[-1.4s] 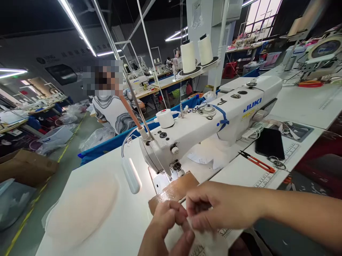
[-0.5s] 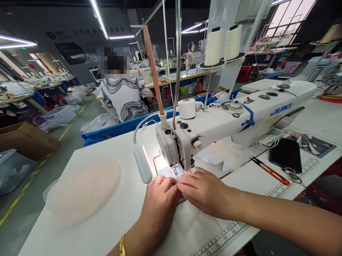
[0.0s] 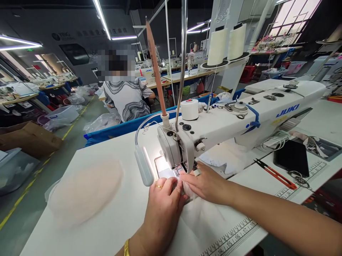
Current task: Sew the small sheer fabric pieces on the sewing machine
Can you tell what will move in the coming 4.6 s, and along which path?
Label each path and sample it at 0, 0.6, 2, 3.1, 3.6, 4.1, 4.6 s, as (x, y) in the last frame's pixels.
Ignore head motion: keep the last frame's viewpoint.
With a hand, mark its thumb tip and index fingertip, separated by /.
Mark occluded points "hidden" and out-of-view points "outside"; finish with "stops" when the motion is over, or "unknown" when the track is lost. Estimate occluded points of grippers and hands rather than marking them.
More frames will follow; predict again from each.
sheer pale pink fabric piece: (195, 213) (192, 210) (186, 192) (182, 188) (180, 183) (175, 178) (182, 188)
left hand: (179, 191)/(183, 185) (180, 191)/(183, 182) (177, 192)/(185, 197) (173, 187)/(181, 189) (171, 181)/(177, 184) (176, 192)/(169, 201) (178, 193)/(180, 198)
right hand: (188, 180)/(182, 180) (189, 178)/(180, 176) (189, 211)/(194, 196) (186, 197)/(187, 191) (185, 191)/(186, 184) (191, 186)/(186, 181) (191, 186)/(187, 189)

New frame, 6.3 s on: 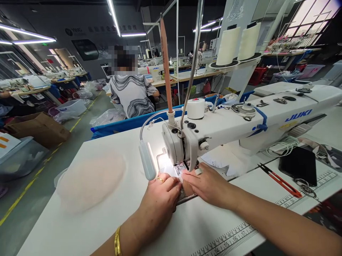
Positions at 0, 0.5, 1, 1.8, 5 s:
sheer pale pink fabric piece: (180, 180) (177, 173) (175, 172) outside hidden
left hand: (171, 191)/(181, 191) (172, 180)/(178, 183) (171, 177)/(174, 180) (86, 229)/(101, 223) outside
right hand: (194, 182)/(183, 179) (190, 175)/(179, 168) (190, 176)/(181, 172) (106, 237)/(125, 219) unknown

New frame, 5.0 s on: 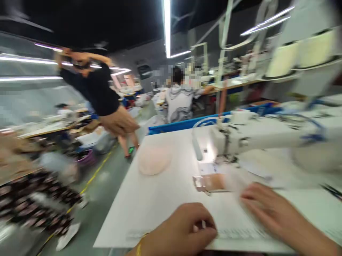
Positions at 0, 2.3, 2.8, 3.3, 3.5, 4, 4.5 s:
sheer pale pink fabric piece: hidden (215, 188) (228, 191) (219, 187) (219, 184) (225, 188) (225, 191)
left hand: (216, 235)/(216, 236) (199, 196)/(205, 175) (227, 204)/(222, 203) (217, 181)/(209, 183) (216, 176)/(207, 180) (221, 175)/(210, 181) (222, 173)/(215, 177)

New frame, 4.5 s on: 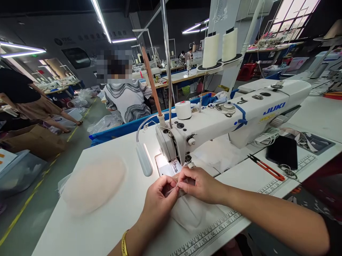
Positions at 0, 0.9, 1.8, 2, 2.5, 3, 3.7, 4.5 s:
sheer pale pink fabric piece: (186, 206) (186, 206) (186, 209) (186, 209) (189, 207) (190, 203) (190, 198) (183, 177)
left hand: (180, 184)/(175, 190) (181, 186)/(175, 192) (184, 185)/(179, 185) (183, 185)/(176, 191) (175, 182)/(173, 188) (176, 181)/(181, 183) (176, 182)/(180, 175) (172, 182)/(176, 178)
right hand: (179, 185)/(182, 188) (180, 186)/(183, 188) (179, 186)/(182, 188) (180, 186)/(183, 187) (180, 178)/(182, 182) (183, 177)/(179, 178) (184, 171)/(179, 172) (185, 169)/(184, 174)

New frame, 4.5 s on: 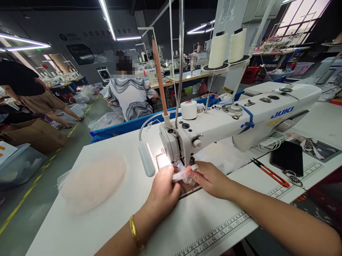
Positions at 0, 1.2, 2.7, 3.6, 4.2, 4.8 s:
sheer pale pink fabric piece: (184, 178) (185, 190) (180, 178) (174, 171) (184, 189) (181, 184)
left hand: (173, 182)/(177, 179) (180, 184)/(185, 185) (172, 180)/(177, 187) (176, 179)/(169, 175) (177, 192)/(180, 196) (172, 182)/(177, 186)
right hand: (187, 170)/(185, 175) (186, 190)/(192, 189) (185, 183)/(189, 185) (185, 177)/(181, 172) (191, 186)/(190, 188) (191, 181)/(184, 182)

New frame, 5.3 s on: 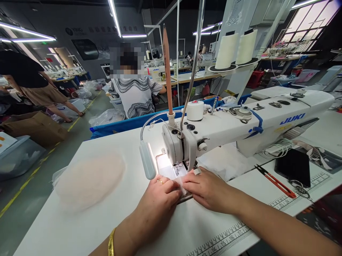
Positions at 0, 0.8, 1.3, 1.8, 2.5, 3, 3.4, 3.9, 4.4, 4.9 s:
sheer pale pink fabric piece: (181, 186) (175, 173) (173, 175) (168, 194) (177, 194) stops
left hand: (174, 194)/(180, 203) (171, 177)/(176, 181) (168, 184)/(168, 177) (158, 183)/(158, 180) (163, 185)/(168, 192) (167, 186)/(177, 178) (167, 185)/(176, 183) (166, 183)/(176, 181) (166, 183)/(176, 180) (168, 184)/(177, 179)
right hand: (191, 190)/(189, 194) (191, 177)/(179, 170) (185, 186)/(175, 184) (181, 221)/(168, 222) (178, 206)/(179, 189) (183, 186)/(181, 190) (182, 185)/(180, 190) (182, 186)/(180, 184) (181, 184)/(183, 187) (181, 185)/(182, 189)

